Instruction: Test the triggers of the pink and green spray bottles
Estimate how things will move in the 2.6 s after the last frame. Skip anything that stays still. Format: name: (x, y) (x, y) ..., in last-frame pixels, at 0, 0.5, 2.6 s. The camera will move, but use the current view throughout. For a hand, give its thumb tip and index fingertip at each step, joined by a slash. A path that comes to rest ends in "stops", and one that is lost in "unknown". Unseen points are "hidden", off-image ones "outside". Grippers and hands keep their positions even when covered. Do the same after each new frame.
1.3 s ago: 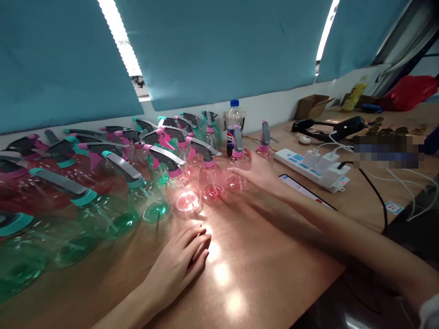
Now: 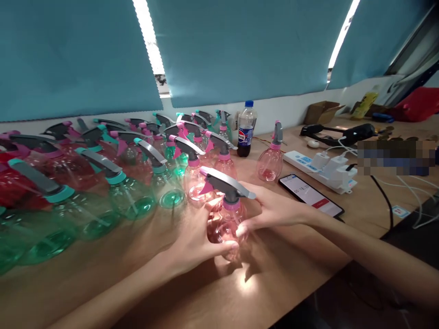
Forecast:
pink spray bottle: (228, 217) (221, 221) (213, 200)
left hand: (236, 244)/(227, 203) (225, 259)/(216, 206) (200, 243)/(204, 222)
right hand: (237, 233)/(218, 193) (204, 218)/(197, 211) (212, 197)/(213, 197)

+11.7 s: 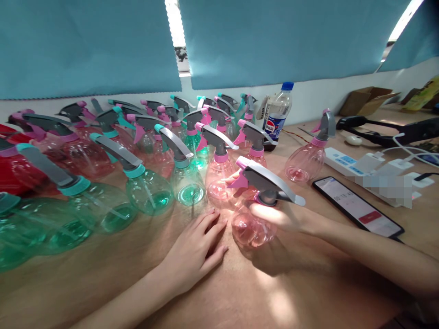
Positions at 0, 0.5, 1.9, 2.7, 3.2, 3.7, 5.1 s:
pink spray bottle: (260, 210) (260, 211) (289, 159) (286, 152) stops
pink spray bottle: (311, 154) (311, 154) (311, 154) (311, 154) (313, 149) hidden (293, 215)
left hand: (224, 246)/(228, 223) (224, 245)/(229, 222) (266, 234)/(273, 224) (287, 226)/(296, 217) (302, 236)/(316, 234) (293, 227)/(296, 213) (276, 260)/(264, 202)
right hand: (252, 202)/(269, 209) (239, 205)/(238, 175) (284, 157)/(293, 142) (329, 152)/(333, 150) (303, 162)/(310, 145) unknown

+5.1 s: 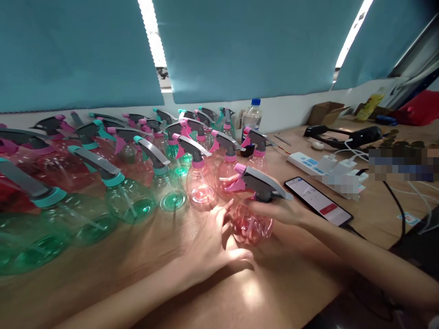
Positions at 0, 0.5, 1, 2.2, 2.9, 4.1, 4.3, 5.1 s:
pink spray bottle: (255, 211) (246, 203) (244, 198) (240, 197) (242, 202) (246, 204) (242, 203) (236, 200)
left hand: (249, 255)/(237, 204) (221, 246)/(222, 222) (219, 244)/(222, 223) stops
right hand: (243, 204)/(230, 184) (243, 197)/(239, 193) (244, 195)/(234, 188) (245, 193)/(238, 193) (247, 196)/(241, 195) (254, 200)/(247, 198) (250, 199)/(243, 196) (246, 199)/(237, 194)

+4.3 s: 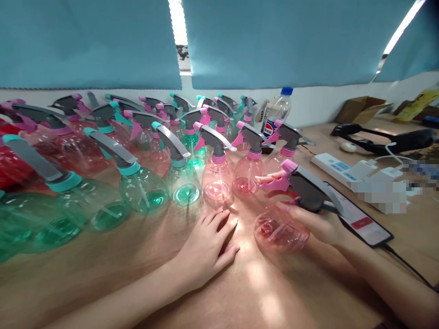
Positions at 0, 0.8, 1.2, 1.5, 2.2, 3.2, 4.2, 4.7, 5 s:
right hand: (279, 204)/(270, 199) (275, 203)/(265, 197) (277, 204)/(265, 193) (276, 204)/(265, 186) (286, 204)/(271, 195) (277, 200)/(265, 186) (278, 200)/(271, 196) (278, 203)/(274, 198) (279, 203)/(277, 204)

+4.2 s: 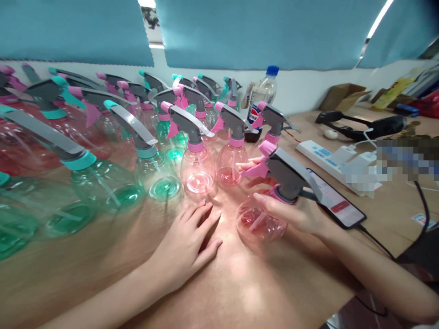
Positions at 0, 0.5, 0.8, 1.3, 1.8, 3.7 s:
right hand: (259, 193)/(252, 188) (259, 195)/(255, 190) (260, 195)/(259, 196) (263, 196)/(253, 194) (260, 196)/(246, 190) (260, 194)/(263, 200)

